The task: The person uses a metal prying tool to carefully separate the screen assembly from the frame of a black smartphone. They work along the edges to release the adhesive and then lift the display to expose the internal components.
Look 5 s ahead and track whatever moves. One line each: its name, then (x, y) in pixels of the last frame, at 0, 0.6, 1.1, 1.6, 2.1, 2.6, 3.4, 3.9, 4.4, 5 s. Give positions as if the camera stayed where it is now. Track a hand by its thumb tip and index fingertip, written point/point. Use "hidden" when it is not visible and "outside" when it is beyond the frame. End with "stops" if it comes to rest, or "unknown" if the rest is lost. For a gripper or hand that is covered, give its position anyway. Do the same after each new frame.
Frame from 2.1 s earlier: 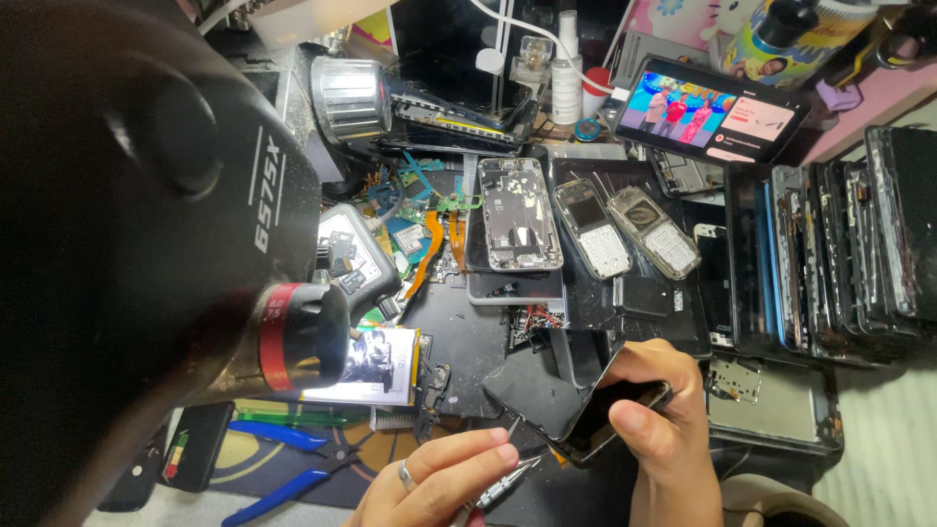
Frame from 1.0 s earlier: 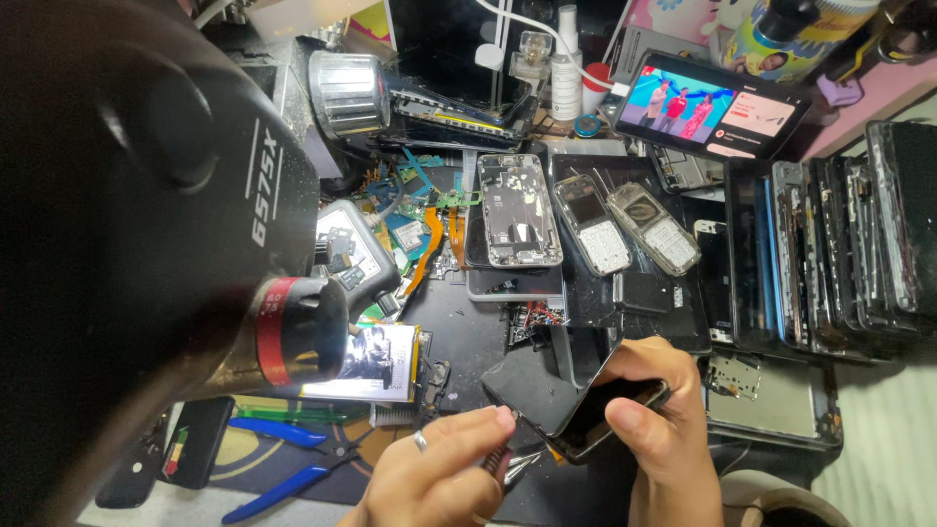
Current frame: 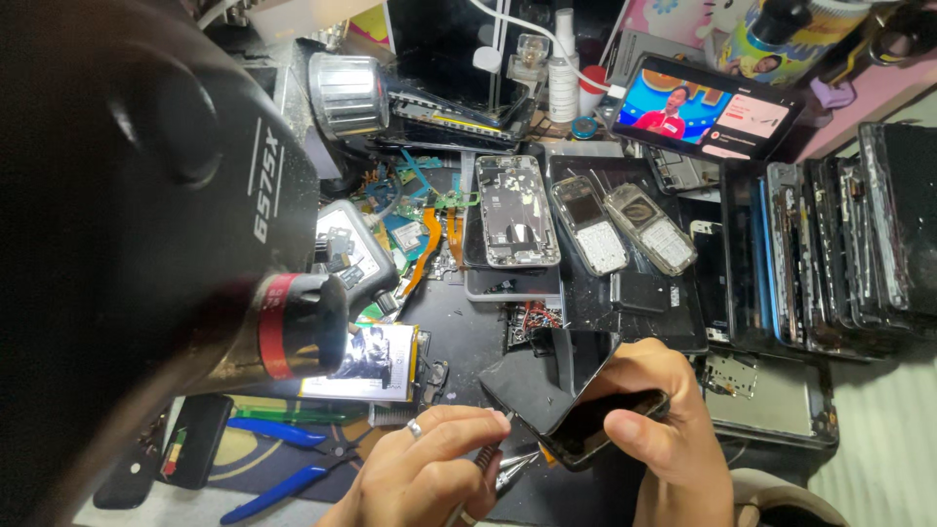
metal prying knife: (480, 467) (474, 471) (474, 463) (484, 469) (461, 474) (444, 487) (444, 474) (454, 477) hidden hidden
left hand: (503, 460)/(464, 473) (496, 467)/(453, 468) (498, 463)/(450, 468) (499, 466)/(468, 481) (487, 488)/(473, 482) (496, 452)/(455, 454) (485, 464)/(454, 485) (491, 456)/(458, 477) (476, 494)/(469, 461) (397, 508)/(412, 481)
right hand: (616, 424)/(591, 405) (640, 451)/(602, 399) (633, 445)/(589, 404) (624, 450)/(588, 404) (626, 443)/(603, 380) (623, 442)/(598, 378) (625, 438)/(597, 386) (622, 434)/(598, 383) (619, 441)/(598, 408) (581, 462)/(589, 405)

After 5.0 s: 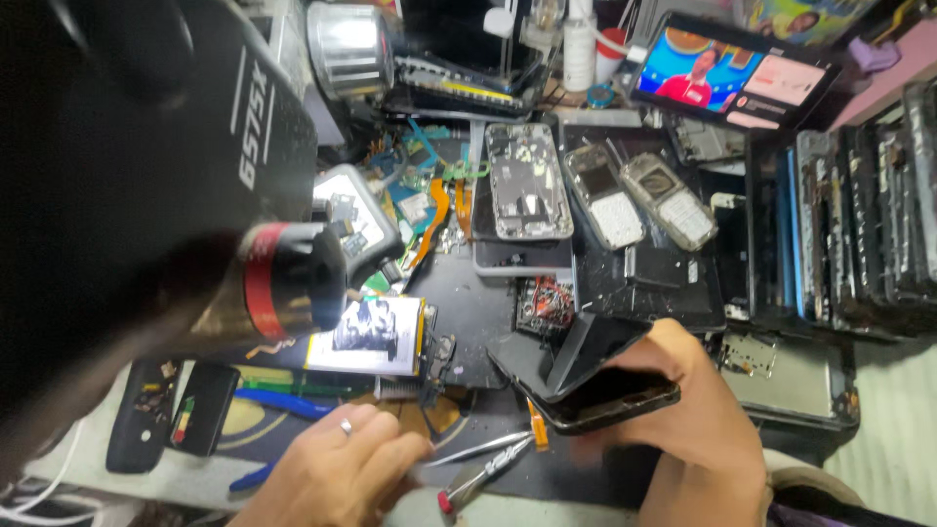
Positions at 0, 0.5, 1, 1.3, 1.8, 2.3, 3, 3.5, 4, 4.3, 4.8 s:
silver tweezers: (476, 449) (476, 449) (509, 453) (519, 458) hidden hidden hidden (611, 500) (488, 445) outside (456, 470)
silver screwdriver with red cap: (485, 474) (485, 474) (485, 474) (546, 514) hidden hidden hidden hidden hidden (531, 462) (531, 462)
left hand: (401, 479)/(416, 452) (403, 482)/(420, 433) (463, 496)/(475, 447) (486, 487)/(488, 454) (549, 479)/(539, 461) (583, 480)/(574, 463) (598, 498)/(598, 470) (595, 481)/(585, 467) (578, 509)/(574, 485) outside/(500, 519) (467, 487)/(468, 469)
right hand: (589, 437)/(599, 380) (587, 396)/(590, 382) (584, 401)/(571, 382) (582, 404)/(569, 387) (577, 398)/(561, 380) (573, 401)/(563, 376) (591, 411)/(562, 378) (586, 407)/(561, 380) (575, 392)/(564, 372) (592, 399)/(592, 376) (600, 395)/(611, 389)

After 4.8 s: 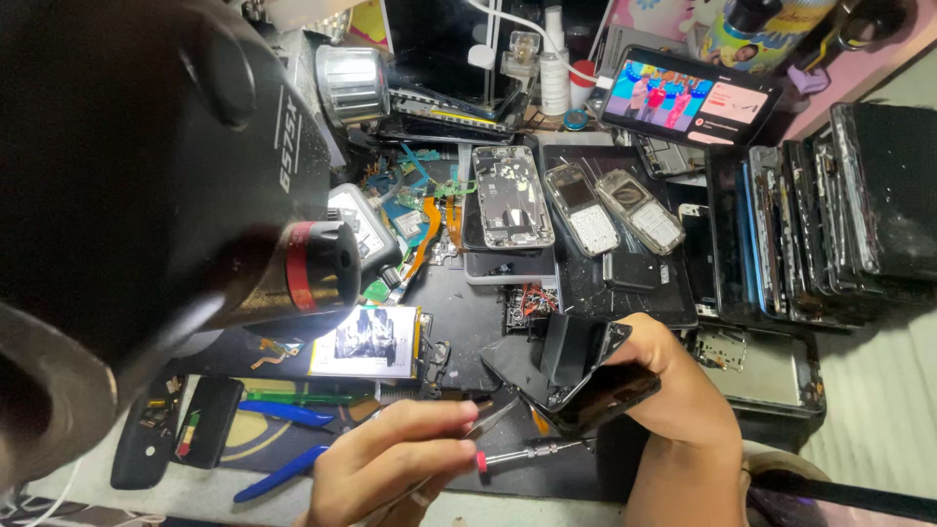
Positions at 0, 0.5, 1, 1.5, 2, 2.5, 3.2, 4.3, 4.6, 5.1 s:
black smartphone with loose screen: (574, 376) (576, 380) (578, 383) (576, 390) (576, 388) (567, 393) (567, 397) (572, 398) (568, 401) (568, 392)
silver tweezers: (454, 451) (457, 442) (469, 429) (473, 423) (476, 427) (428, 448) (415, 445) hidden hidden (413, 450)
left hand: (464, 466)/(465, 450) (454, 462)/(450, 450) (484, 458)/(460, 444) (486, 442)/(463, 438) (474, 450)/(486, 418) (456, 433)/(443, 427) (479, 412)/(468, 404) (480, 417)/(463, 426) (448, 480)/(437, 456) (463, 410)/(447, 413)
right hand: (586, 387)/(597, 380) (581, 392)/(584, 392) (583, 397)/(586, 397) (569, 401)/(548, 355) (576, 403)/(557, 380) (570, 418)/(566, 392) (578, 422)/(555, 344) (565, 409)/(550, 379) (565, 438)/(548, 407) (582, 415)/(550, 354)

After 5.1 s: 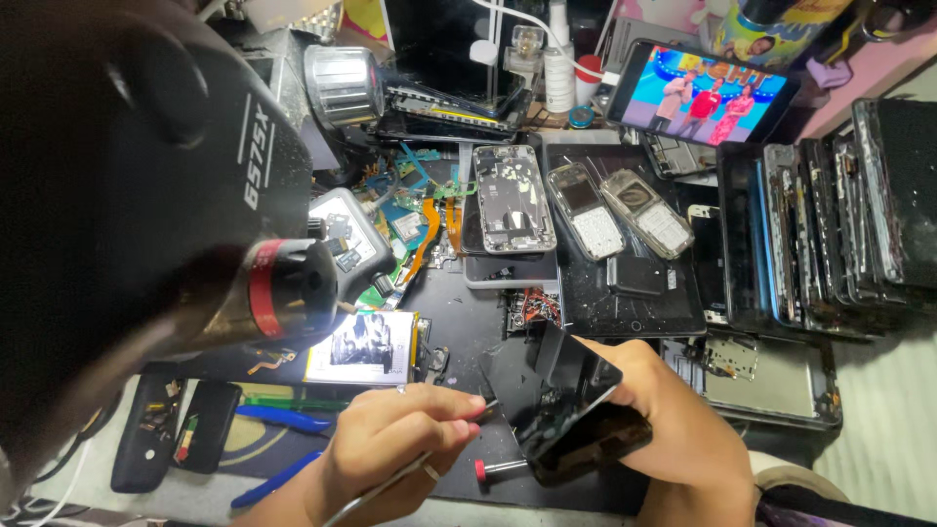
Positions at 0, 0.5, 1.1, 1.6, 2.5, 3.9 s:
metal prying knife: hidden hidden (421, 438) (442, 469) stops
silver tweezers: (406, 470) (402, 449) (417, 443) (425, 440) hidden (404, 494)
small black plastic phone part: (436, 366) (415, 386) (393, 407) (401, 414) (453, 355) (453, 355)
left hand: (458, 427)/(441, 430) (458, 404)/(442, 401) (397, 476)/(407, 440) (391, 465)/(390, 459) (465, 437)/(448, 425) (468, 442)/(471, 433)
right hand: (582, 430)/(549, 366) (617, 435)/(594, 353) (599, 413)/(604, 376) (604, 413)/(593, 391) (577, 430)/(555, 398) (558, 416)/(537, 376)

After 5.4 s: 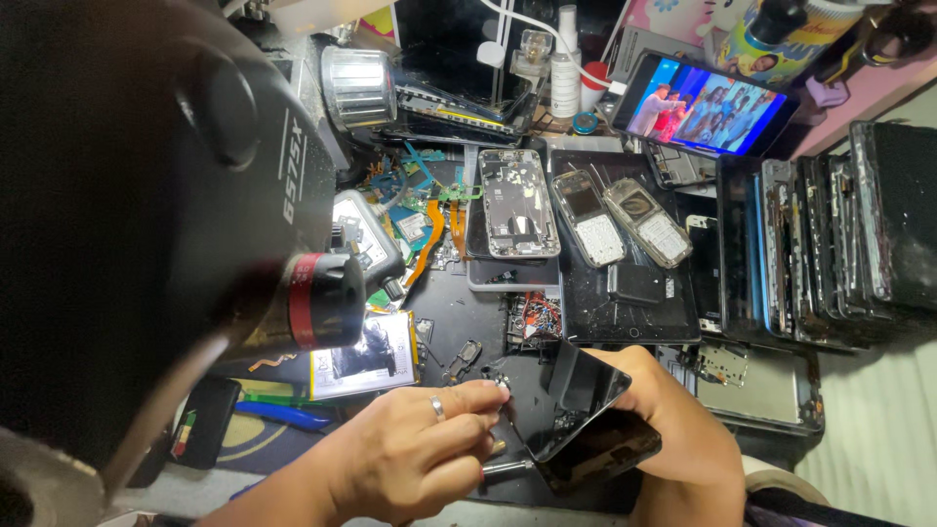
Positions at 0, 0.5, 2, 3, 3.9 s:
black smartphone with loose screen: (575, 416) (577, 401) (587, 418) (590, 386) (587, 396)
silver tweezers: hidden (391, 446) hidden (423, 450) (434, 448)
left hand: (474, 473)/(448, 463) (485, 405)/(466, 401) (476, 472)/(458, 456) (478, 417)/(471, 415) (496, 418)/(475, 414)
right hand: (565, 424)/(564, 401) (576, 427)/(568, 394) (568, 425)/(577, 397) (586, 406)/(575, 373) (575, 413)/(582, 391)

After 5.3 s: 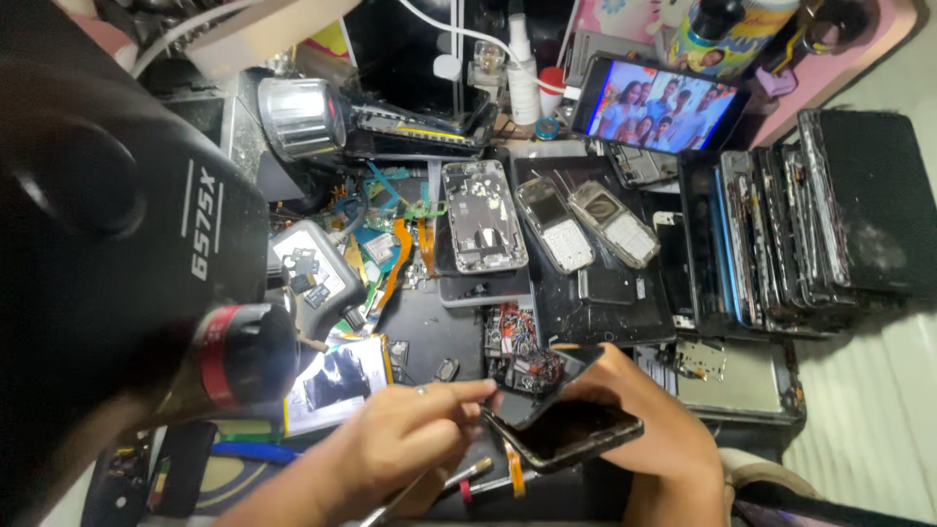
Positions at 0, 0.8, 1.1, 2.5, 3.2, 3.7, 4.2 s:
black smartphone with loose screen: (565, 417) (562, 411) (563, 399) (551, 427) (553, 412) (531, 336) (533, 340)
silver tweezers: (398, 498) (398, 480) (418, 469) (416, 471) (395, 451) (378, 475) hidden
left hand: (458, 431)/(473, 411) (461, 408)/(445, 421) (462, 421)/(464, 410) (470, 428)/(460, 409) (442, 415)/(447, 397) (442, 393)/(443, 370) (454, 382)/(453, 361)
right hand: (552, 432)/(545, 409) (559, 438)/(543, 405) (561, 439)/(532, 401) (545, 430)/(535, 388) (564, 431)/(528, 378) (518, 373)/(518, 353) (626, 354)/(532, 340)

